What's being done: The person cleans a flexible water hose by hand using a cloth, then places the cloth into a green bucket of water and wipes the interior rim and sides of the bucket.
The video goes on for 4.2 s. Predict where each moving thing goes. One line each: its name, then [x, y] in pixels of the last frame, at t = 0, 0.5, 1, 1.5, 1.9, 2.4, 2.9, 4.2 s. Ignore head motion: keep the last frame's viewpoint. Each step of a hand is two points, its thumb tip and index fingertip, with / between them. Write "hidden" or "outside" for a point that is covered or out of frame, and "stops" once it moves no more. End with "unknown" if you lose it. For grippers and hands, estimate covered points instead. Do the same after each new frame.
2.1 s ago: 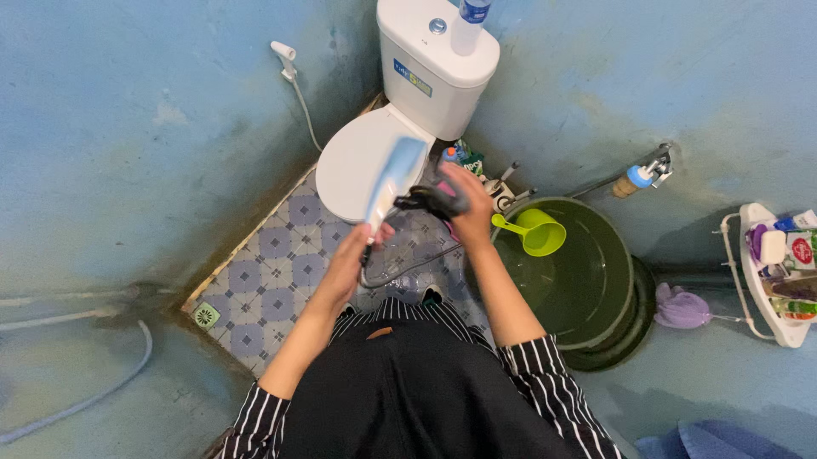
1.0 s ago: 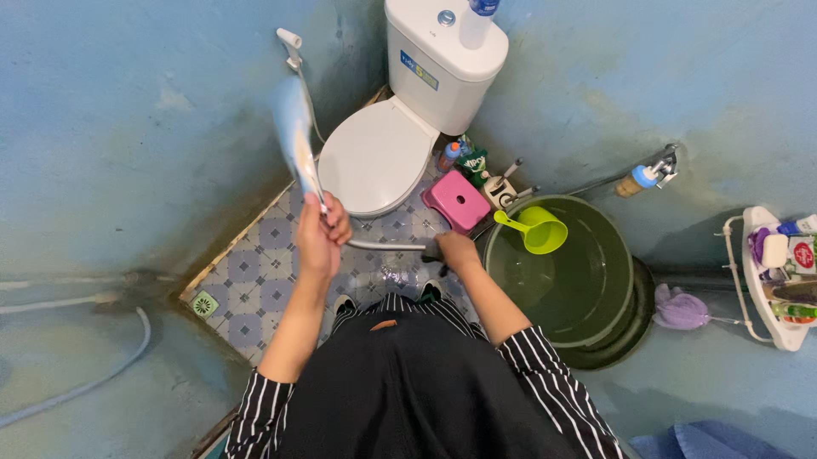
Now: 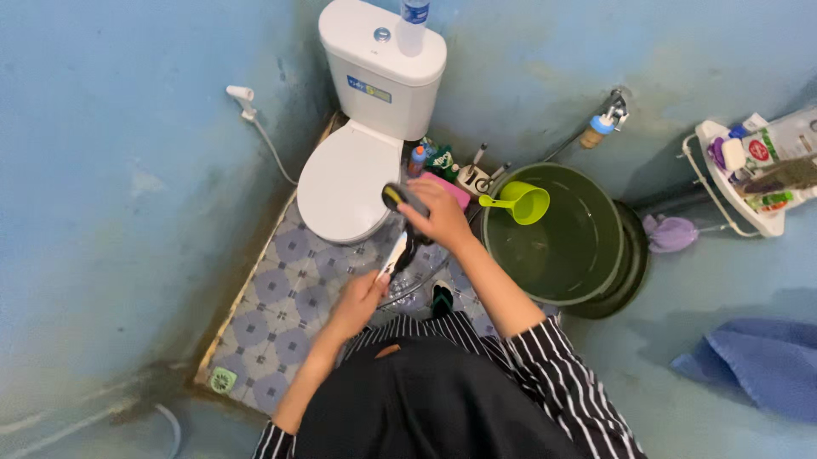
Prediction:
chrome shower head: [402, 245] [422, 226] [478, 177] [544, 164] [585, 113] [642, 127] [632, 107] [557, 64]
flexible metal shower hose: [415, 288] [423, 268] [431, 248] hidden hidden hidden hidden hidden
dark gray and yellow cloth: [406, 208] [451, 189] [499, 172] [575, 151] [541, 174] [626, 143] [622, 120] [545, 88]
left hand: [382, 279]/[380, 294] [392, 260]/[389, 275] [442, 212]/[432, 233] [513, 186]/[490, 203] [540, 163]/[545, 149] [566, 170]/[572, 161] [561, 149]/[551, 164] [519, 114]/[515, 124]
right hand: [400, 211]/[405, 194] [454, 179]/[462, 172] [507, 143]/[497, 147] [580, 133]/[568, 137] [550, 162]/[531, 172] [608, 132]/[613, 130] [616, 107]/[618, 109] [539, 103]/[562, 78]

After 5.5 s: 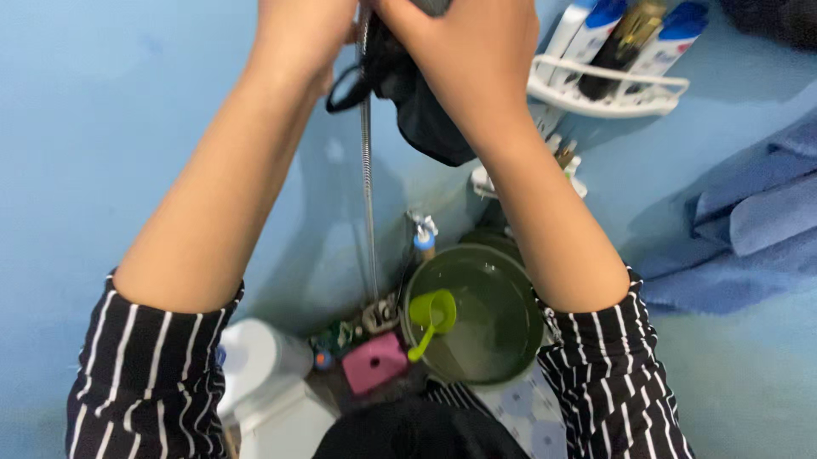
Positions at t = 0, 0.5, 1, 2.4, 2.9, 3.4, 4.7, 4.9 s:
flexible metal shower hose: hidden [400, 37] outside outside outside outside [418, 165] [422, 173]
dark gray and yellow cloth: [415, 96] outside outside outside outside outside [400, 5] [393, 22]

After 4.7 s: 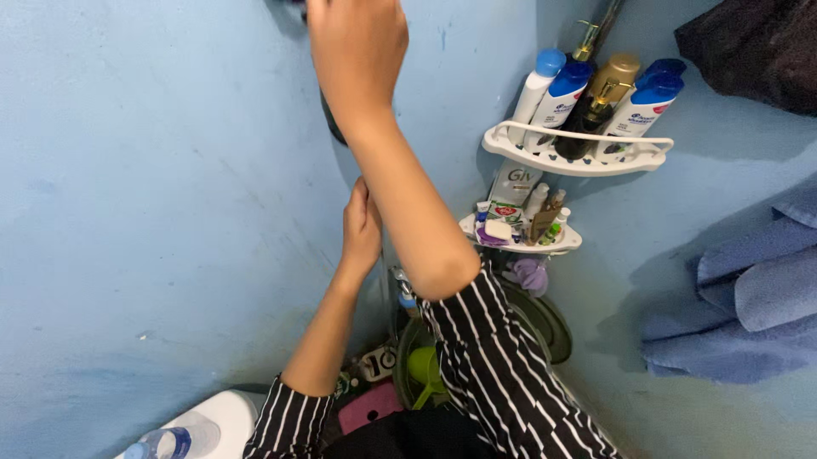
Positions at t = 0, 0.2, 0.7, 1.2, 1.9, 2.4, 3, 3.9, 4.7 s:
flexible metal shower hose: [387, 280] [383, 306] [366, 188] [375, 255] [371, 284] [376, 269] [375, 286] [384, 266] [371, 304]
dark gray and yellow cloth: [346, 114] [344, 130] [369, 260] [380, 341] [413, 356] [362, 359] [390, 372] [375, 350] [365, 418]
left hand: [374, 189]/[382, 175] [374, 218]/[379, 219] [378, 304]/[381, 289] [339, 339]/[345, 327] [369, 369]/[371, 364] [368, 397]/[372, 375] [367, 359]/[367, 349] [388, 412]/[388, 400] [353, 400]/[350, 386]

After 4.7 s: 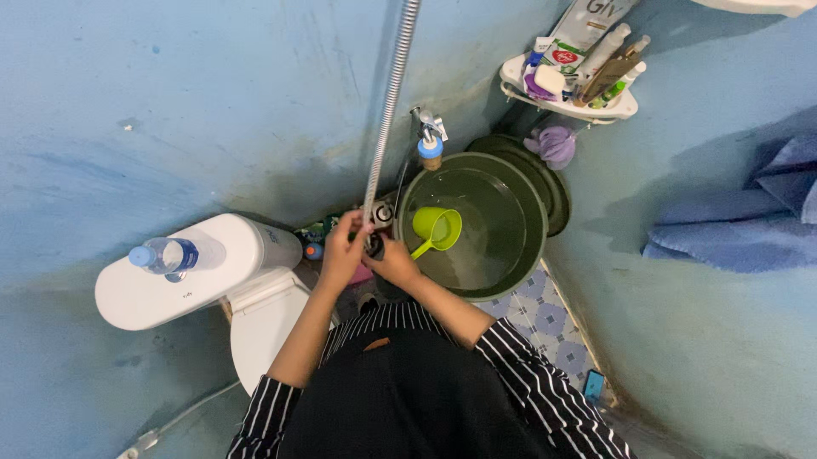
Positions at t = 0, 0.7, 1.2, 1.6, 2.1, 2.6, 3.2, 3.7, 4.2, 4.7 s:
flexible metal shower hose: [386, 128] [409, 177] [335, 325] [373, 326] [307, 358] [461, 399] outside outside outside [424, 391]
dark gray and yellow cloth: [374, 245] [372, 340] [367, 374] [355, 404] [382, 421] [422, 454] outside outside outside outside
left hand: [369, 226]/[365, 213] [379, 285]/[378, 276] [355, 378]/[354, 373] [349, 404]/[346, 393] [313, 394]/[319, 385] [413, 435]/[420, 434] outside outside [473, 454]/[455, 416] [440, 401]/[436, 398]
right hand: [362, 258]/[370, 245] [367, 350]/[375, 332] [360, 388]/[357, 368] [332, 383]/[329, 375] [371, 442]/[377, 416] outside/[416, 440] outside outside outside outside

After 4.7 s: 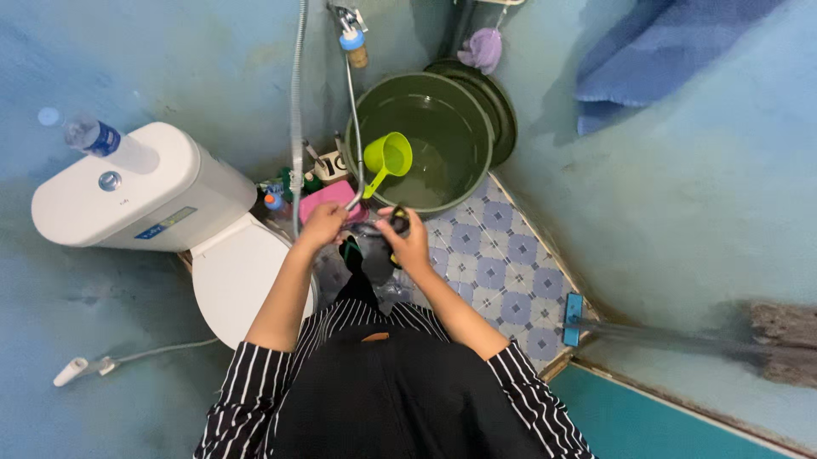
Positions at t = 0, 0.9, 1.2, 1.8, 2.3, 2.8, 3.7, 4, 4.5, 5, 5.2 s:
flexible metal shower hose: [296, 140] [253, 19] [286, 23] outside stops
dark gray and yellow cloth: [387, 242] [362, 94] [379, 84] [400, 80] [385, 38] outside outside outside outside outside outside
left hand: [346, 213]/[347, 217] [286, 107]/[292, 102] [292, 128]/[301, 128] [331, 142]/[338, 146] [368, 35]/[382, 44] outside/[394, 6] [416, 2]/[421, 20] outside [343, 3]/[354, 14] [288, 42]/[301, 49] [283, 45]/[297, 52]
right hand: [372, 229]/[379, 214] [384, 71]/[385, 72] [388, 75]/[395, 77] [406, 74]/[416, 69] [392, 18]/outside outside outside outside outside outside [351, 5]/outside

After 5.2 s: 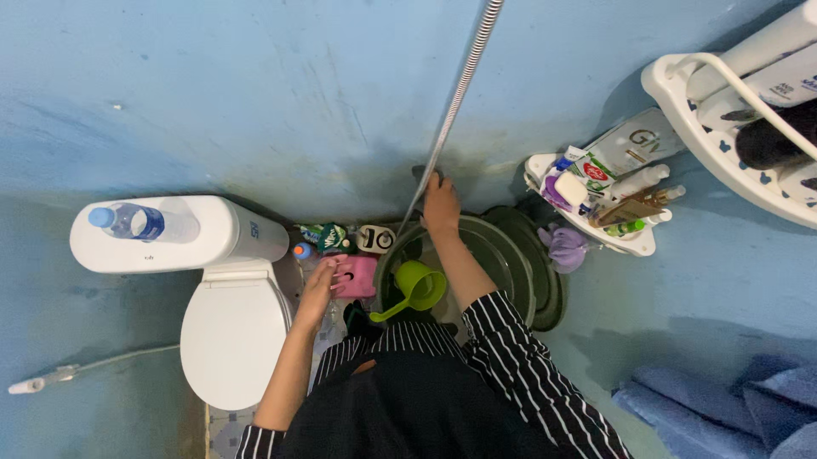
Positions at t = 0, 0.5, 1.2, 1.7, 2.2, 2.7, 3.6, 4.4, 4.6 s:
dark gray and yellow cloth: [426, 179] [421, 173] [431, 191] [430, 183] [434, 179] [420, 189] [428, 201] [422, 206] [422, 206]
left hand: [331, 262]/[344, 259] [325, 250]/[338, 246] [354, 231]/[360, 222] [401, 162]/[425, 143] [413, 141]/[450, 135] [390, 176]/[407, 152] [420, 177]/[423, 176] stops
right hand: [425, 213]/[436, 182] [422, 188]/[428, 171] [435, 199]/[433, 176] [436, 192]/[438, 175] [437, 185]/[446, 175] [425, 187]/[437, 181] [433, 201]/[445, 187] stops

